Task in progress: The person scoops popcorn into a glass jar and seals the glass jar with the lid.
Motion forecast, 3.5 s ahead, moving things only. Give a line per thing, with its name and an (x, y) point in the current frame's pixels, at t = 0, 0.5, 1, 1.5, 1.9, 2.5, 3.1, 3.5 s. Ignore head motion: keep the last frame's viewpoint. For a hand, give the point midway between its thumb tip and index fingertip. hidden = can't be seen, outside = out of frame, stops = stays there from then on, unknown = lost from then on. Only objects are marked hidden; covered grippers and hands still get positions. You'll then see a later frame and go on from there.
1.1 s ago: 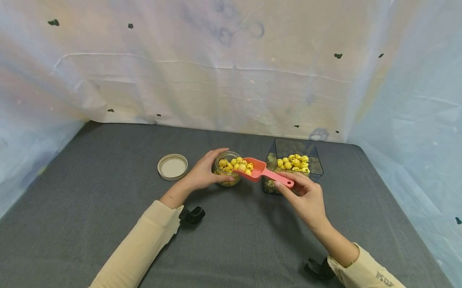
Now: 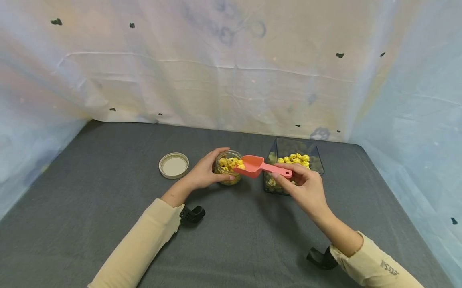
pink plastic scoop: (257, 166) (258, 167) (260, 169) (260, 170) (261, 168) (267, 161) (274, 155) (282, 152)
left hand: (228, 163) (229, 162) (229, 163) (228, 163) (229, 162) (235, 157) (242, 152) (249, 151)
right hand: (273, 172) (276, 173) (279, 181) (278, 183) (280, 180) (288, 174) (296, 169) (304, 167)

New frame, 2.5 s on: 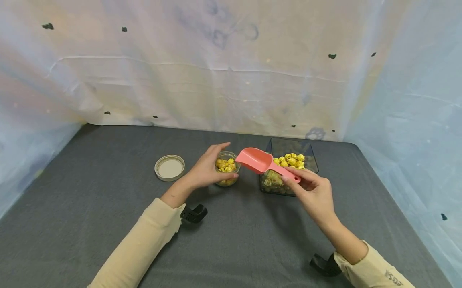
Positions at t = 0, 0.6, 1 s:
pink plastic scoop: (262, 162) (268, 156) (276, 153)
left hand: (231, 158) (237, 154) (245, 152)
right hand: (283, 175) (290, 170) (298, 168)

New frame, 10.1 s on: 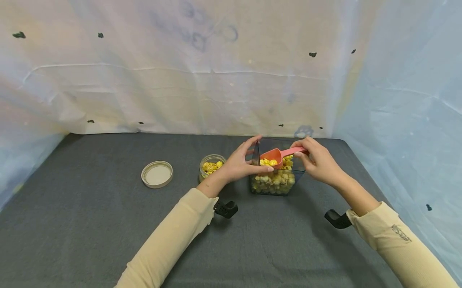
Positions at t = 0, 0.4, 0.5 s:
right hand: (291, 152) (299, 151) (300, 151)

